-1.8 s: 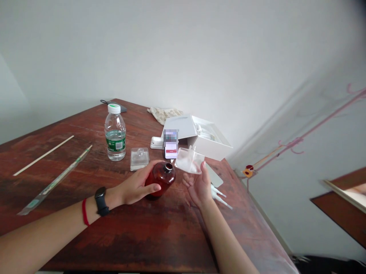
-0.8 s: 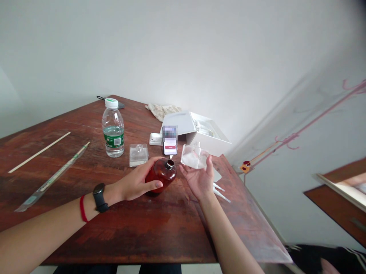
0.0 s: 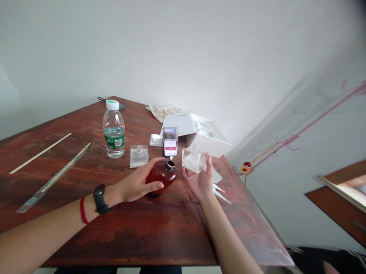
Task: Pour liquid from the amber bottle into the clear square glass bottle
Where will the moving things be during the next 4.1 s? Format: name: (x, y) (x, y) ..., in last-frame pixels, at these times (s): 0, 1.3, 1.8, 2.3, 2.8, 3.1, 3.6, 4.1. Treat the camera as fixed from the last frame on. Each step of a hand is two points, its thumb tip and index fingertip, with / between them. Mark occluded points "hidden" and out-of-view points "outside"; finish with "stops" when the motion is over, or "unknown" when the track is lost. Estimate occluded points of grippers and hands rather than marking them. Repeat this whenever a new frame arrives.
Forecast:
right hand: (208, 155)/(197, 153) (202, 156)/(196, 156) (202, 156)/(196, 157) (200, 156)/(195, 155) (194, 159)/(194, 153) (193, 161)/(195, 151) (192, 163)/(194, 152) (205, 157)/(195, 156)

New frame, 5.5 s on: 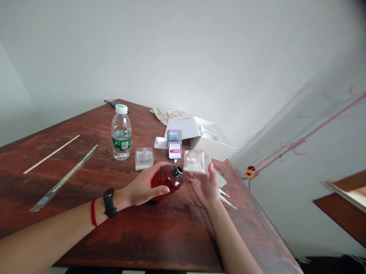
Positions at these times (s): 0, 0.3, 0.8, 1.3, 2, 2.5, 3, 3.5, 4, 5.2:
amber bottle: (166, 180) (166, 174) (166, 173) (166, 173) (166, 173) (165, 171) (164, 173) stops
clear square glass bottle: (196, 162) (195, 163) (197, 165) (196, 166) (198, 167) (197, 161) (193, 154) stops
left hand: (171, 190)/(174, 168) (172, 184)/(171, 163) (172, 183)/(170, 161) (172, 183)/(170, 162) (174, 186)/(172, 163) (172, 182)/(170, 160) stops
right hand: (209, 163)/(198, 161) (206, 164)/(197, 162) (205, 165)/(199, 154) (204, 167)/(200, 151) (201, 169)/(203, 151) (198, 164)/(203, 144) (191, 156)/(196, 136) (190, 157)/(193, 136) (190, 159)/(193, 137) (189, 158)/(193, 132)

